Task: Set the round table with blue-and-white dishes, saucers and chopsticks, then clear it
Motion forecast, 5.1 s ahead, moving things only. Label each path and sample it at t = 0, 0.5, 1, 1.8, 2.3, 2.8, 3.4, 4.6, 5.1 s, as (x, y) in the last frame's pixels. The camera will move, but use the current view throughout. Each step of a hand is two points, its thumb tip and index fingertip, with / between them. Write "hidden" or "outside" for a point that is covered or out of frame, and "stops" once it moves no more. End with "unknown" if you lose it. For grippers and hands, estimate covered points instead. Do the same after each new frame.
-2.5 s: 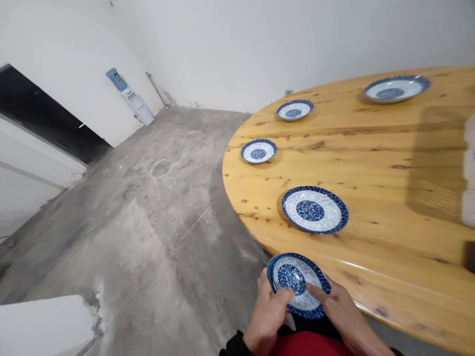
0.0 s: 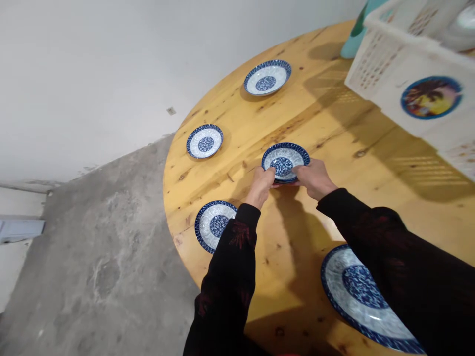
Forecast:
blue-and-white bowl: (286, 161) (284, 158) (283, 157) (332, 162) (383, 266) (386, 270) (404, 271) (384, 280) (384, 280)
left hand: (274, 170)/(275, 168) (276, 168)/(275, 167) (269, 159)/(263, 159) (300, 171)/(303, 173) (364, 284)/(365, 278) (364, 288)/(372, 292) (371, 284)/(380, 295) outside outside

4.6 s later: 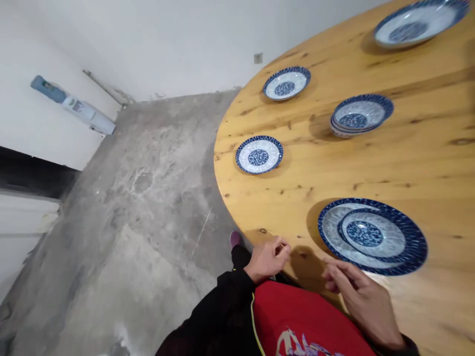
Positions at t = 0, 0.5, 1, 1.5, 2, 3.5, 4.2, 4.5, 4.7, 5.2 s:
left hand: (287, 249)/(291, 253) (209, 218)/(214, 220) (196, 212)/(202, 211) (194, 181)/(199, 184) (199, 164)/(208, 170) (201, 113)/(200, 115) (225, 113)/(223, 116) (263, 95)/(261, 100) (306, 85)/(305, 90) unknown
right hand: (327, 265)/(323, 263) (248, 229)/(254, 231) (213, 209)/(218, 213) (211, 168)/(212, 173) (220, 146)/(218, 152) (201, 120)/(202, 131) (242, 127)/(242, 134) (297, 124)/(296, 126) (340, 118)/(335, 119) (368, 117)/(367, 123)

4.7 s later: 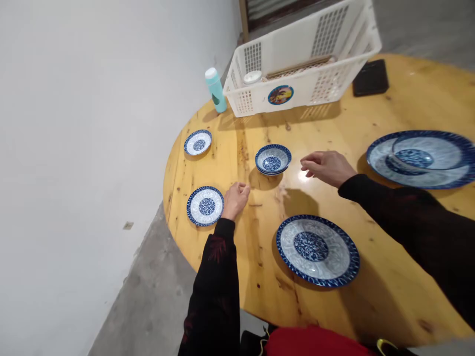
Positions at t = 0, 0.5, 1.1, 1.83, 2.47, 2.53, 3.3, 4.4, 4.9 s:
blue-and-white bowl: (273, 159) (275, 157) (307, 192) (331, 240) (337, 243) (337, 243) hidden (322, 242) (322, 242)
right hand: (303, 165)/(301, 168) (291, 154)/(295, 155) (328, 193)/(328, 191) (352, 252)/(358, 251) (351, 267)/(357, 263) (351, 267)/(357, 264) unknown

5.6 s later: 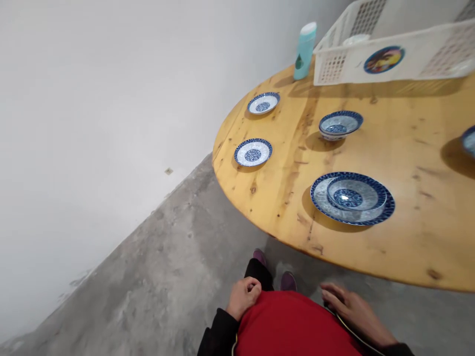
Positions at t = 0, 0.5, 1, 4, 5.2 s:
blue-and-white bowl: (340, 125) (340, 125) (340, 125) (313, 115) (256, 150)
left hand: (258, 288)/(263, 291) (239, 268)/(242, 268) unknown
right hand: (322, 292)/(318, 294) (296, 264)/(296, 265) (227, 231)/(231, 233) (305, 122)/(301, 129) (246, 151)/(248, 156)

